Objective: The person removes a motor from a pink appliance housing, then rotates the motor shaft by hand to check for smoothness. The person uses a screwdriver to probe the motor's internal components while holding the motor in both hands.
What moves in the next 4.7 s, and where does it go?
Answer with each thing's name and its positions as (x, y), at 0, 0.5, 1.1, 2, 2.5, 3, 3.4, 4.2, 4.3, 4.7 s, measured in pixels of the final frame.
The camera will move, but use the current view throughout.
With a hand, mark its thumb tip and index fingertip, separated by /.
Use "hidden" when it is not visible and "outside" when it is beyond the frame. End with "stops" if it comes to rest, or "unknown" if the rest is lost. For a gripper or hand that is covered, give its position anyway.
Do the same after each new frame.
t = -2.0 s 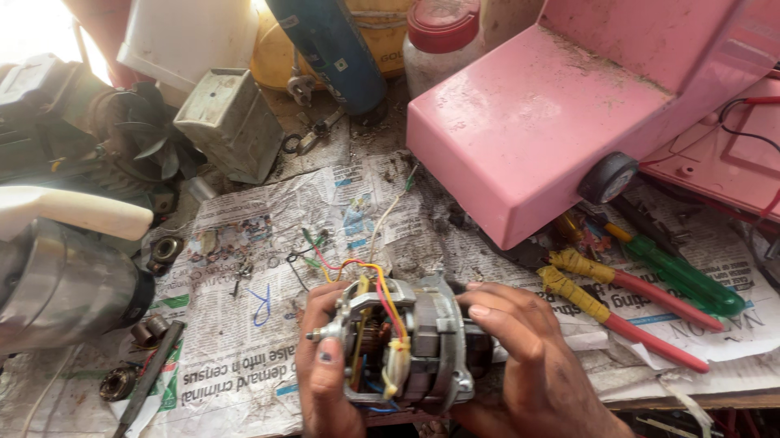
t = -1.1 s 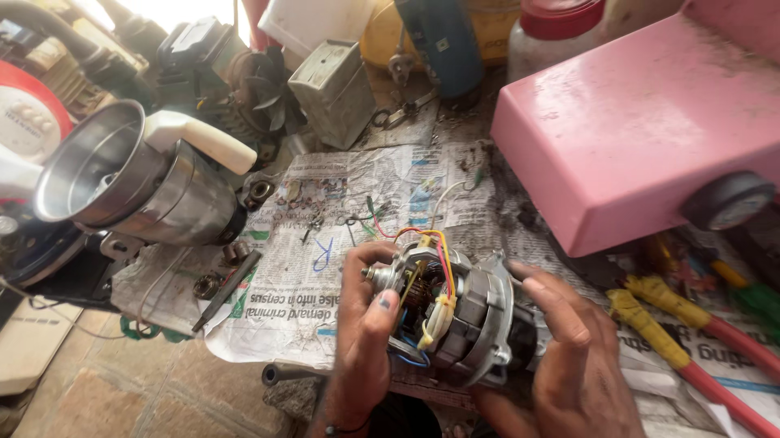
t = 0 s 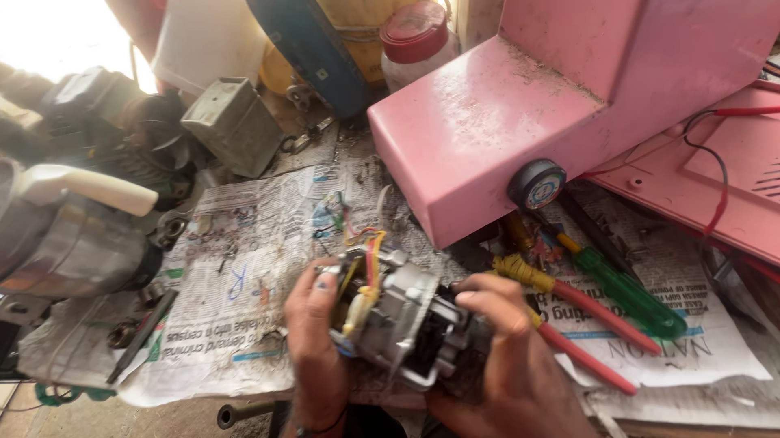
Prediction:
left hand: (324, 278)/(353, 269) (316, 279)/(345, 266) (311, 277)/(334, 260) (311, 275)/(337, 261) (313, 274)/(341, 265) stops
right hand: (432, 383)/(477, 294) (421, 368)/(480, 276) (424, 368)/(475, 277) (427, 370)/(468, 279) (418, 353)/(467, 272) (414, 358)/(461, 274) (416, 361)/(459, 283) (420, 367)/(459, 293) stops

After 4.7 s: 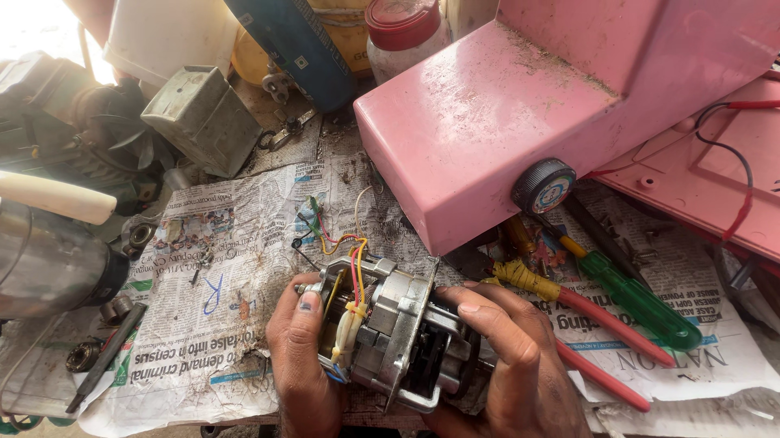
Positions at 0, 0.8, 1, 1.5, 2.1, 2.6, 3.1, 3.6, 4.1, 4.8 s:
right hand: (426, 392)/(472, 313) (414, 377)/(472, 308) (411, 385)/(471, 312) (409, 379)/(472, 313) (412, 383)/(471, 315) (415, 383)/(472, 315) (409, 377)/(471, 314) (410, 372)/(475, 314) (412, 374)/(474, 313) (423, 386)/(474, 317)

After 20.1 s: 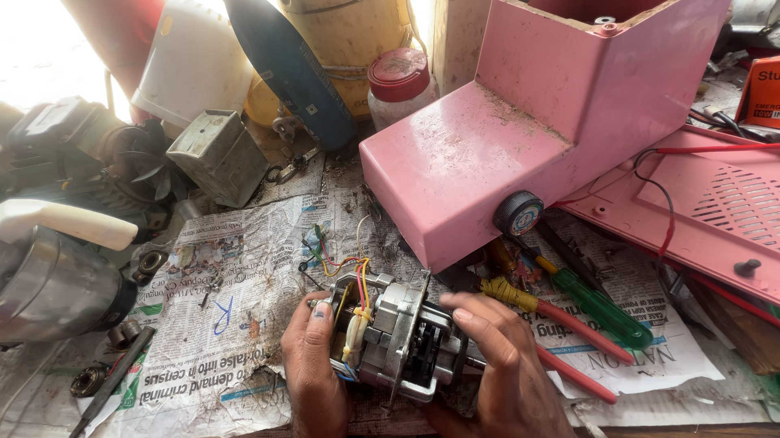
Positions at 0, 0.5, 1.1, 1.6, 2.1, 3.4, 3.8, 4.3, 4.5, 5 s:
left hand: (316, 306)/(343, 295) (316, 306)/(343, 296) (316, 306)/(343, 297) (316, 305)/(342, 294) (316, 306)/(344, 295) (316, 305)/(347, 296) (317, 306)/(347, 297) (315, 307)/(338, 283) stops
right hand: (417, 398)/(463, 311) (421, 394)/(467, 308) (421, 395)/(464, 308) (421, 398)/(465, 311) (425, 394)/(475, 300) (417, 397)/(475, 301) (431, 402)/(471, 305) stops

